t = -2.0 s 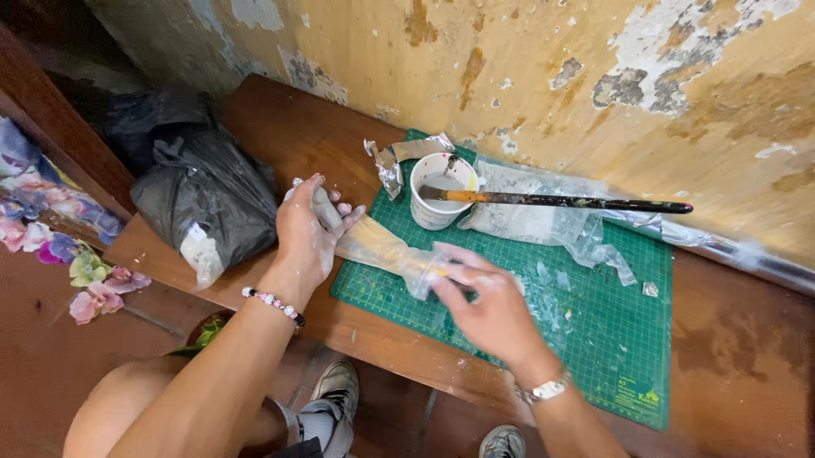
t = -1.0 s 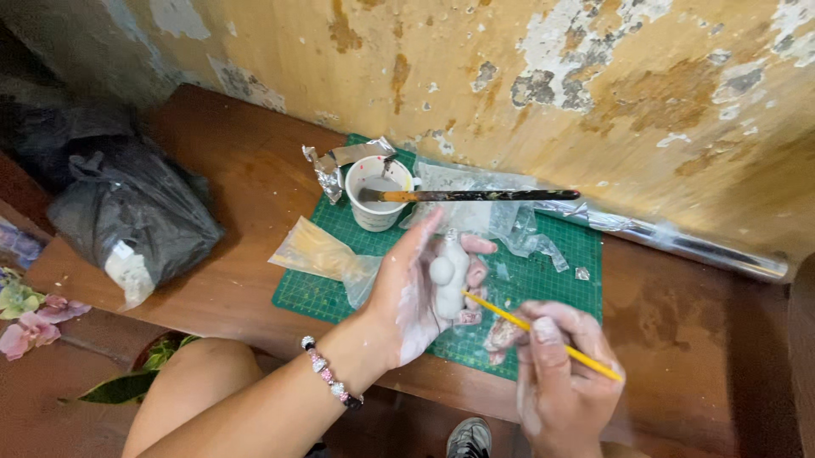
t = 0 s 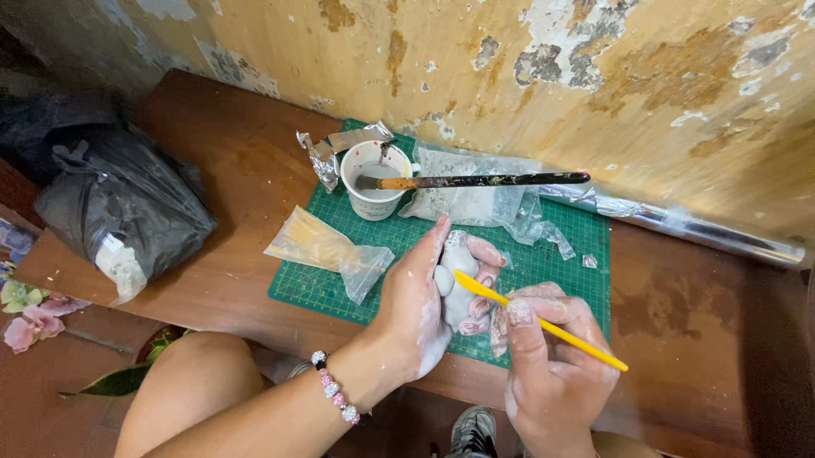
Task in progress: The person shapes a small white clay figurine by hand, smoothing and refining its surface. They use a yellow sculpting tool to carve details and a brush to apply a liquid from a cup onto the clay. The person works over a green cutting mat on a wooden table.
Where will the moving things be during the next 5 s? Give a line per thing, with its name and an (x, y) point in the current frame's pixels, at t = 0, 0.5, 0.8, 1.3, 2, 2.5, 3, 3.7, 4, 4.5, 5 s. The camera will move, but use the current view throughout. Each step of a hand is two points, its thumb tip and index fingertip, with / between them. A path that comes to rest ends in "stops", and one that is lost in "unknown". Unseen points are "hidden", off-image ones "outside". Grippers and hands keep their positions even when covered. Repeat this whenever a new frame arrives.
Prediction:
white clay figurine: (456, 279) (459, 282) (458, 281) (457, 280) (460, 282) (465, 288) (465, 289) (460, 282) (446, 278) (424, 259) (421, 264)
yellow sculpting tool: (540, 322) (534, 322) (541, 326) (535, 337) (535, 340) (550, 338) (555, 338) (609, 330) (561, 299) (483, 339) (483, 339)
left hand: (446, 217)/(495, 262) (448, 222)/(499, 263) (447, 221)/(498, 263) (446, 222)/(495, 259) (451, 222)/(503, 267) (460, 225)/(513, 273) (464, 222)/(517, 279) (457, 210)/(515, 276) (451, 216)/(494, 255) (428, 186)/(457, 240) (405, 193)/(457, 247)
right hand: (522, 308)/(525, 319) (516, 308)/(523, 315) (521, 312)/(527, 316) (508, 321)/(518, 322) (512, 326)/(519, 325) (528, 320)/(534, 325) (532, 319)/(536, 323) (578, 314)/(599, 309) (580, 326)/(558, 296) (474, 323)/(482, 300) (457, 274)/(453, 275)

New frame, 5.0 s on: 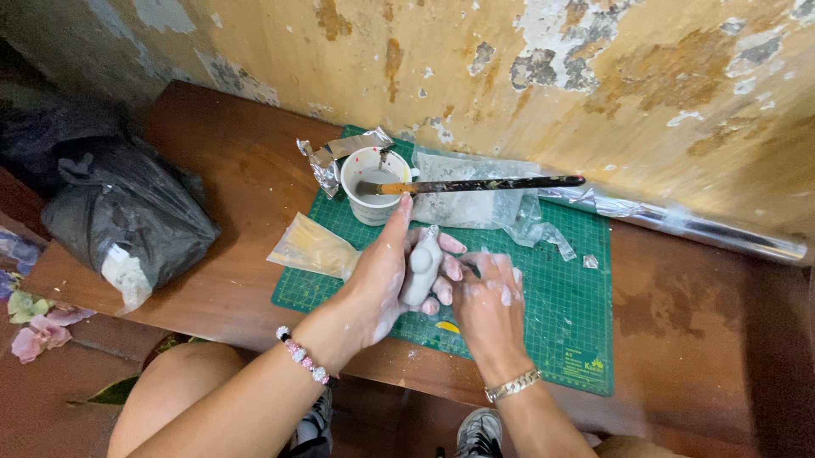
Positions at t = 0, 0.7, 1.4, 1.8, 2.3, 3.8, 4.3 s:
white clay figurine: (422, 267) (446, 289) (459, 293) (439, 286) (429, 280) stops
small rolled piece of clay: hidden (482, 265) (490, 269) (514, 256) (494, 272) (558, 332) hidden
left hand: (405, 197)/(458, 250) (444, 216)/(479, 289) (471, 227)/(473, 313) (443, 226)/(461, 300) (435, 213)/(459, 288) (430, 202)/(456, 278) (431, 204)/(458, 279)
right hand: (459, 276)/(455, 277) (498, 259)/(487, 265) (502, 259)/(499, 253) (515, 260)/(508, 241) (501, 277)/(498, 265) (531, 383)/(576, 338) (498, 353)/(557, 322)

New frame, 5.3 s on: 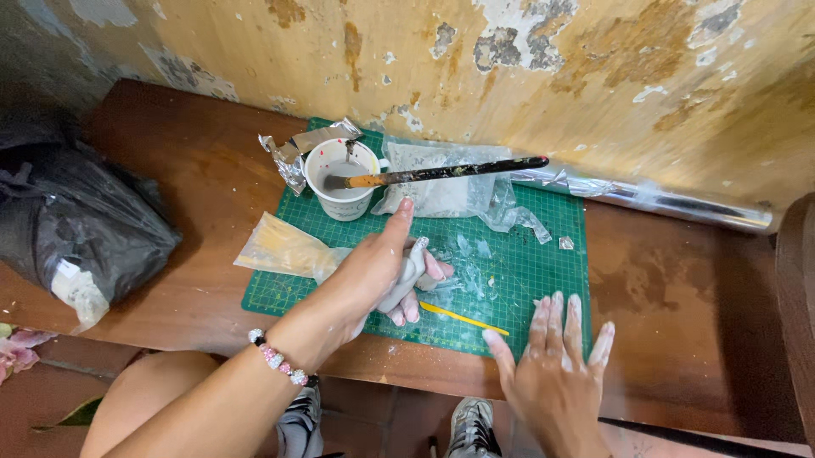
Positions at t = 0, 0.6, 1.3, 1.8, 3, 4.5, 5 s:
white clay figurine: (406, 274) (412, 275) (422, 285) (406, 274) (405, 264) (401, 259) (400, 251)
small rolled piece of clay: hidden (534, 303) (513, 303) (496, 262) (510, 267) (509, 232) (508, 237)
left hand: (408, 202)/(439, 276) (413, 201)/(443, 280) (421, 207)/(459, 293) (400, 195)/(447, 272) (393, 184)/(452, 267) (384, 181)/(440, 251) (374, 177)/(435, 239)
right hand: (487, 336)/(547, 300) (537, 305)/(539, 303) (509, 315)/(512, 301) (482, 265)/(487, 255) (517, 270)/(493, 262) (511, 234)/(493, 244) (502, 244)/(501, 229)

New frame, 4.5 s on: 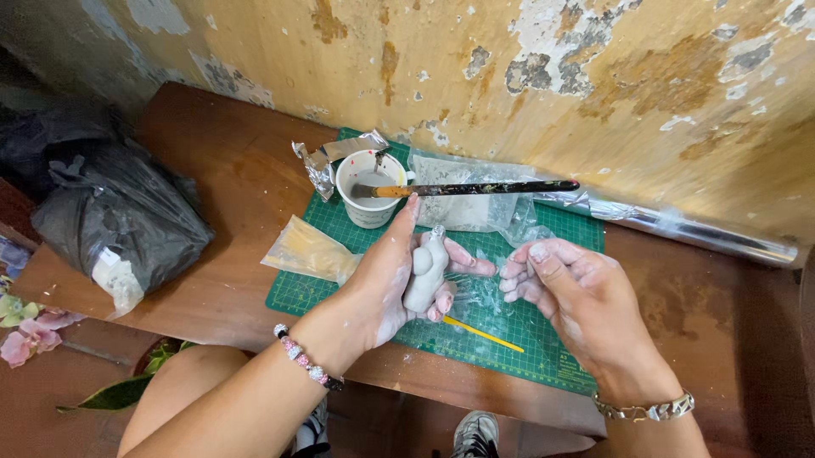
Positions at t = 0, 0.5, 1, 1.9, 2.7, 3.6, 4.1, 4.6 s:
small rolled piece of clay: (532, 252) (531, 256) (513, 267) (509, 260) (508, 266) (514, 261) (514, 252) (528, 252)
left hand: (413, 195)/(464, 265) (404, 190)/(459, 254) (399, 190)/(461, 253) (402, 189)/(456, 251) stops
right hand: (534, 254)/(515, 263) (524, 263)/(524, 248) (522, 261)/(504, 259) (520, 258)/(501, 260) (520, 262)/(515, 272) (507, 275)/(510, 258) (512, 271)/(510, 244) (549, 244)/(520, 284)

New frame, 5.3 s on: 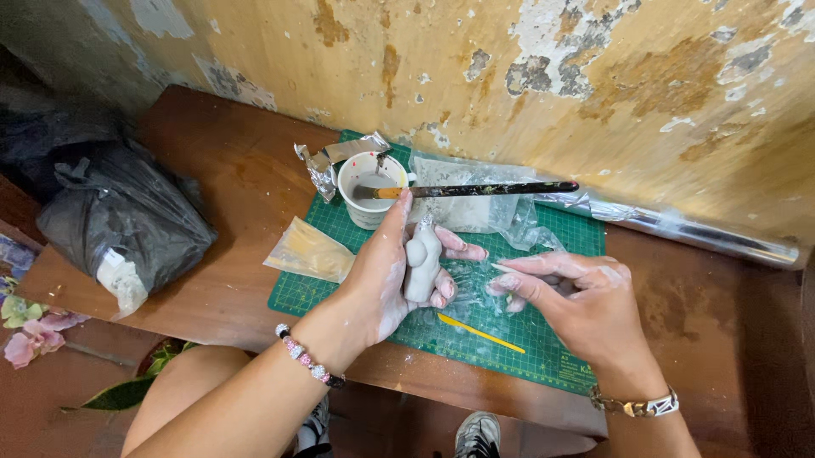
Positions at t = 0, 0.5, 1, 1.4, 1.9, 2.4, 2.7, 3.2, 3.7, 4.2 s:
small rolled piece of clay: (504, 268) (517, 255) (512, 259) (503, 267) (512, 259) (511, 265) (504, 264) (508, 269) (512, 265) (501, 271)
right hand: (503, 276)/(501, 270) (531, 255)/(512, 284) (523, 259)/(505, 278) (500, 276)/(503, 272) (523, 262)/(504, 284) (514, 273)/(514, 285) (515, 269)/(504, 286) (499, 279)/(498, 268) (533, 258)/(512, 284) (506, 275)/(499, 278)

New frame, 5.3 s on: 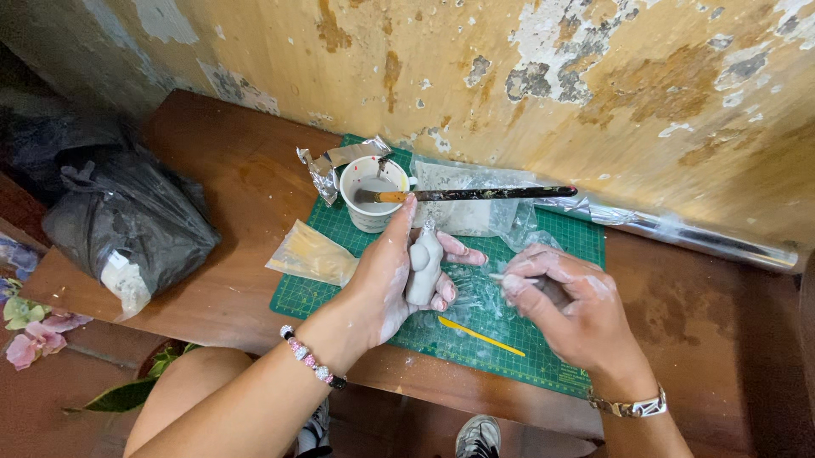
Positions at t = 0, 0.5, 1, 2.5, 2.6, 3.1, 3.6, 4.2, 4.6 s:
white clay figurine: (424, 262) (433, 275) (467, 302) (477, 276) (477, 271) (470, 260) (469, 258) (469, 259) (458, 247)
small rolled piece of clay: (506, 277) (507, 276) (501, 283) (491, 263) (488, 255) (477, 237) (473, 229) (475, 231) (468, 222)
left hand: (407, 194)/(461, 253) (425, 204)/(474, 266) (482, 259)/(497, 299) (475, 271)/(514, 241) (471, 267)/(509, 232) (460, 258)/(493, 213) (455, 248)/(492, 211) (462, 260)/(491, 209) (453, 247)/(479, 202)
right hand: (508, 282)/(510, 290) (499, 284)/(495, 274) (519, 289)/(522, 279) (519, 286)/(508, 266) (524, 286)/(505, 262) (528, 294)/(497, 248) (533, 285)/(502, 245) (550, 280)/(512, 256) (543, 255)/(526, 250)

